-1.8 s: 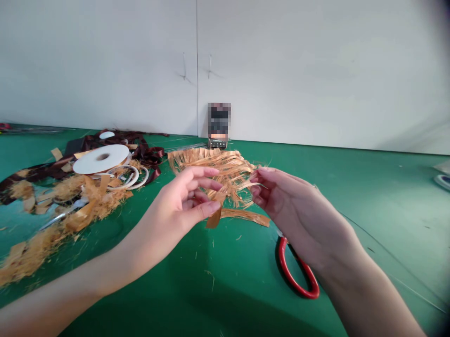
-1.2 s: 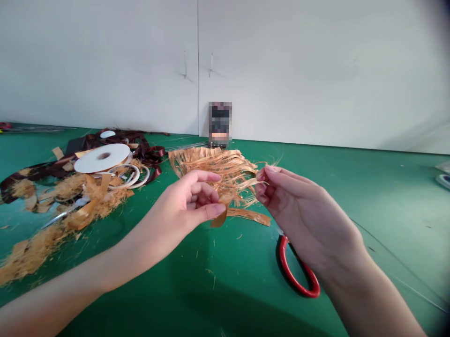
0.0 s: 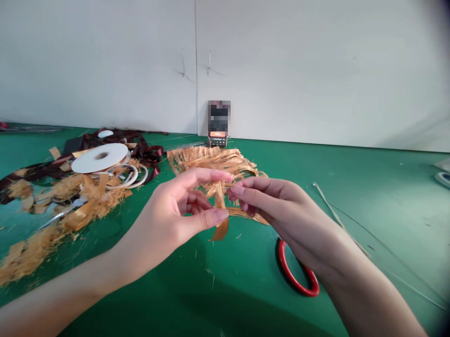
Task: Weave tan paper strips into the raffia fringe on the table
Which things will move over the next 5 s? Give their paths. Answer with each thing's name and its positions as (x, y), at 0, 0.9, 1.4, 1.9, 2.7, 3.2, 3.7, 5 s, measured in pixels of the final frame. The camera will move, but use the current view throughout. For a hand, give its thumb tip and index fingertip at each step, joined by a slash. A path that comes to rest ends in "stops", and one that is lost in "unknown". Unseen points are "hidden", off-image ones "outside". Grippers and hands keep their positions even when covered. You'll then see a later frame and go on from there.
frayed tan ribbon strip: (220, 203) (224, 199) (223, 197) (224, 200) (223, 198) (224, 220) (240, 227) (235, 250)
left hand: (234, 207)/(230, 179) (224, 193)/(219, 180) (221, 191)/(216, 178) (223, 194)/(220, 180) (222, 194)/(218, 184) (228, 210)/(222, 219) (181, 189)/(184, 186) (233, 229)/(219, 246)
right hand: (230, 183)/(230, 200) (226, 194)/(226, 197) (245, 168)/(241, 178) (259, 162)/(266, 160) (225, 193)/(231, 176) (220, 223)/(224, 198) (243, 226)/(246, 209) (241, 263)/(263, 231)

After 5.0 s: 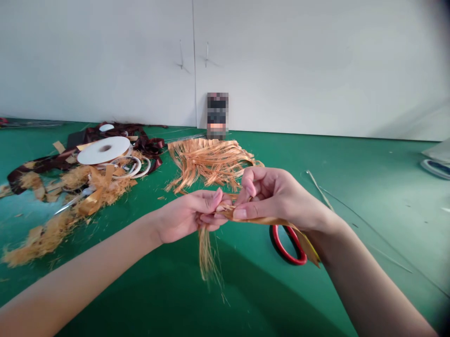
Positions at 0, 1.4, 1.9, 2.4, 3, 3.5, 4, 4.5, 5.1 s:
frayed tan ribbon strip: (232, 212) (249, 202) (237, 195) (234, 173) (231, 171) (231, 176) stops
left hand: (231, 196)/(220, 212) (201, 180)/(182, 195) (232, 192)/(227, 195) (228, 170)/(229, 175) (226, 173)/(227, 176) (227, 168)/(226, 173) (231, 175)/(212, 180) (233, 179)/(229, 169) (235, 180)/(228, 168)
right hand: (237, 217)/(255, 197) (254, 205)/(262, 196) (242, 193)/(241, 181) (234, 165)/(231, 156) (237, 157)/(243, 150) (232, 171)/(238, 155) (232, 168)/(241, 158) (235, 168)/(238, 164) (240, 165)/(241, 164)

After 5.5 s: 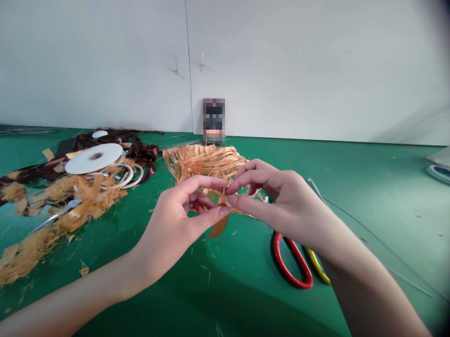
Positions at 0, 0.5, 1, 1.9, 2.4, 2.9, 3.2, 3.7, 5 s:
frayed tan ribbon strip: (223, 203) (226, 208) (228, 208) (232, 204) (231, 203) (233, 208) (230, 207) (229, 200) (224, 204)
left hand: (232, 206)/(228, 188) (232, 212)/(232, 188) (232, 210)/(232, 189) (230, 208)/(222, 195) (229, 212)/(223, 202) (225, 214)/(222, 208) (225, 213)/(220, 208) (223, 196)/(218, 192) (228, 203)/(223, 195)
right hand: (232, 196)/(227, 197) (233, 202)/(228, 209) (235, 201)/(231, 209) (240, 191)/(244, 205) (242, 190)/(245, 203) (244, 190)/(245, 204) (248, 185)/(243, 196) (239, 184)/(236, 188) (231, 197)/(231, 189)

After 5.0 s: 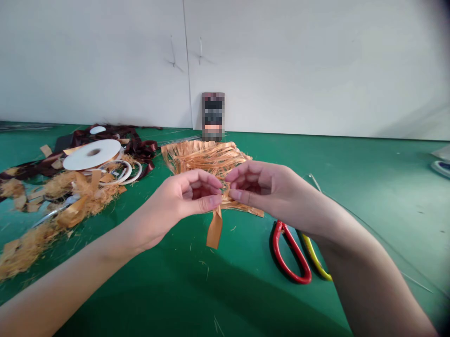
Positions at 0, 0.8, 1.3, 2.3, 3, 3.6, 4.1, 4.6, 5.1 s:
frayed tan ribbon strip: (221, 199) (224, 201) (227, 198) (220, 198) (218, 201) (217, 207) (211, 196) (221, 205) (227, 198)
left hand: (225, 199)/(220, 190) (218, 197)/(216, 197) (223, 208)/(224, 200) (215, 195)/(210, 187) (208, 199)/(215, 186) (219, 205)/(222, 190) (215, 189)/(221, 181) (218, 181)/(224, 169) (220, 195)/(220, 191)
right hand: (228, 192)/(228, 184) (235, 204)/(242, 194) (242, 193)/(246, 187) (241, 201)/(246, 191) (243, 202)/(245, 191) (227, 215)/(231, 196) (207, 203)/(207, 216) (214, 210)/(220, 223) (230, 200)/(238, 207)

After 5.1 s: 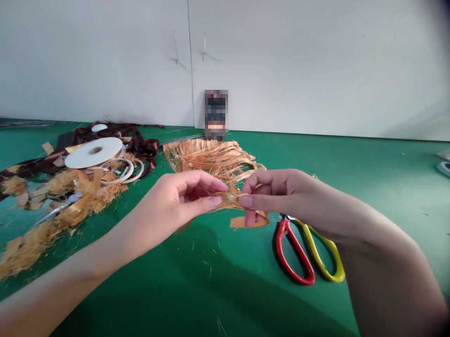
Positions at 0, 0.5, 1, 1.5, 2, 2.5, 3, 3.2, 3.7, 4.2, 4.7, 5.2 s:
frayed tan ribbon strip: (234, 199) (236, 203) (241, 199) (240, 194) (235, 200) (236, 198) (232, 201) (231, 201) (230, 191) (222, 197) stops
left hand: (227, 196)/(227, 192) (233, 199)/(230, 211) (207, 170)/(197, 203) (176, 151)/(173, 180) (232, 206)/(233, 212) (211, 176)/(216, 183) (228, 191)/(226, 202) (225, 184)/(224, 194) (225, 183)/(217, 169) (220, 183)/(216, 173) (221, 188)/(213, 172) (228, 194)/(217, 170)
right hand: (238, 201)/(246, 209) (235, 210)/(238, 212) (243, 209)/(248, 206) (244, 197)/(245, 197) (232, 208)/(232, 210) (237, 204)/(240, 200) (233, 205)/(234, 204) (232, 205)/(236, 206) (222, 187)/(223, 191) (218, 209)/(219, 199) (229, 192)/(231, 189) (229, 193)/(233, 196)

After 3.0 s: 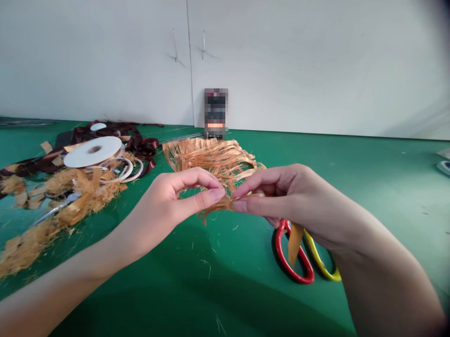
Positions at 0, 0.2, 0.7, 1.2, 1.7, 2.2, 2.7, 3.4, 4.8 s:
frayed tan ribbon strip: (231, 200) (229, 201) (228, 191) (220, 196) (221, 197) (223, 195) (221, 198) (227, 206) (226, 202)
left hand: (227, 190)/(224, 201) (223, 184)/(222, 194) (224, 183)/(216, 169) (219, 183)/(214, 172) (219, 188)/(211, 172) (227, 194)/(216, 169) (228, 200)/(217, 171) (234, 211)/(228, 178) (234, 206)/(224, 180)
right hand: (232, 205)/(232, 204) (230, 205)/(234, 206) (220, 187)/(221, 190) (216, 209)/(218, 199) (227, 191)/(229, 189) (227, 192)/(231, 196) (246, 169)/(252, 181) (231, 206)/(232, 215) (242, 177)/(245, 193)

